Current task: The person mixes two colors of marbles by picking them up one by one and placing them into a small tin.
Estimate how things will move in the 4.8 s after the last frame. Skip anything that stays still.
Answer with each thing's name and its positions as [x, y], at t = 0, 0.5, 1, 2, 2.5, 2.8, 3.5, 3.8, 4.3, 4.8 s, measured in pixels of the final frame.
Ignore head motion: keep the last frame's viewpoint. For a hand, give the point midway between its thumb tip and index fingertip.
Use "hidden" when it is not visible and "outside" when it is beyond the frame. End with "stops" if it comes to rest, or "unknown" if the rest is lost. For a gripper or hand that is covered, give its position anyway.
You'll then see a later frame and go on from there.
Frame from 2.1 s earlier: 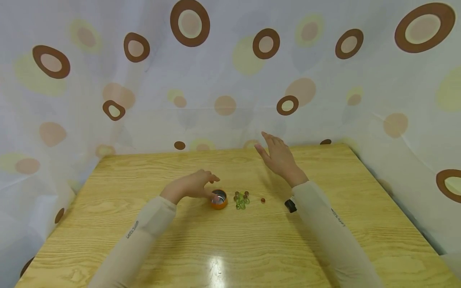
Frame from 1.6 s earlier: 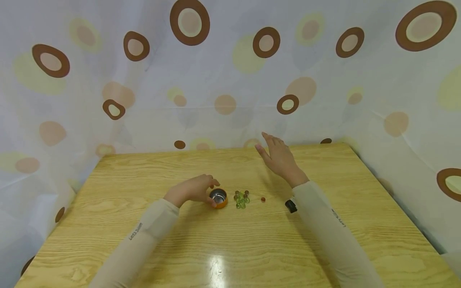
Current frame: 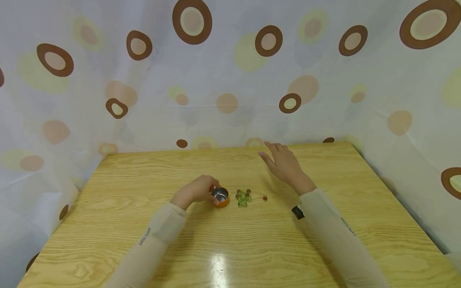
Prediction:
reddish-brown marble: [264, 198] [264, 198] [264, 198] [264, 198] [264, 197] [264, 198] [264, 194] [258, 188] [238, 185] [226, 189]
right hand: [266, 148] [268, 153] [271, 159] [269, 188] [268, 198] [267, 198] [267, 194] [261, 187] [243, 186] [231, 189]

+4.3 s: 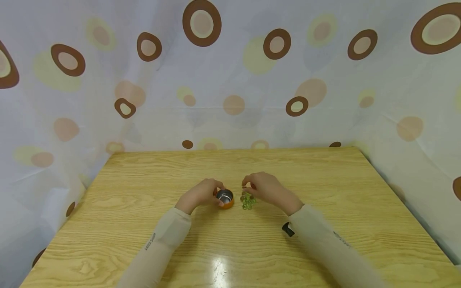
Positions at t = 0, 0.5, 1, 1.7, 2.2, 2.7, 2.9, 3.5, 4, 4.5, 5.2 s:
reddish-brown marble: [243, 187] [231, 191] [227, 192] hidden hidden hidden hidden hidden hidden hidden hidden
right hand: [248, 188] [236, 191] [231, 192] [231, 192] [238, 188] [246, 184] [250, 185] [257, 189] stops

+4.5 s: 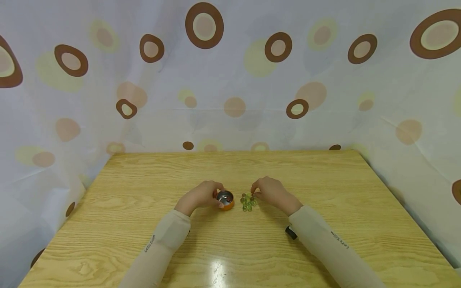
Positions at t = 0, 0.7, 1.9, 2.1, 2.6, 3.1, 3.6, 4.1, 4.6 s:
reddish-brown marble: [253, 195] [253, 195] [251, 189] [248, 188] [239, 190] [231, 193] [228, 193] [226, 196] hidden
right hand: [257, 193] [258, 193] [256, 188] [253, 188] [244, 189] [236, 192] [232, 193] [231, 196] [235, 192]

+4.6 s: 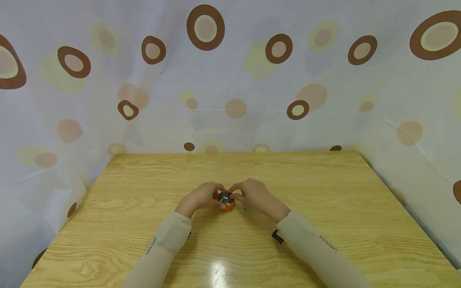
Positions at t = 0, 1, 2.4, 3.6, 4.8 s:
right hand: [236, 193] [247, 189] [261, 199] [260, 201] [265, 200]

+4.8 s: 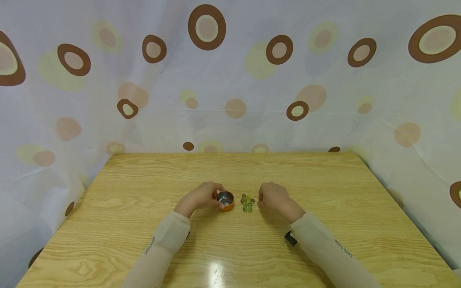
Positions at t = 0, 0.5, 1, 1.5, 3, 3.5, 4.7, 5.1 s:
green glass marble: [259, 201] [250, 195] [236, 194] [230, 195] hidden hidden hidden hidden
right hand: [264, 200] [254, 194] [242, 192] [235, 195] [245, 189] [253, 191] [258, 198] [260, 199]

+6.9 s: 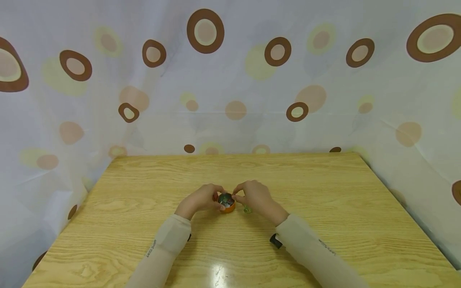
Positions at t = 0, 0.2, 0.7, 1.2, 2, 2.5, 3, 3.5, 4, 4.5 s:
right hand: [238, 194] [236, 195] [233, 197] [237, 192] [246, 189] [251, 189] [252, 191] [252, 194] stops

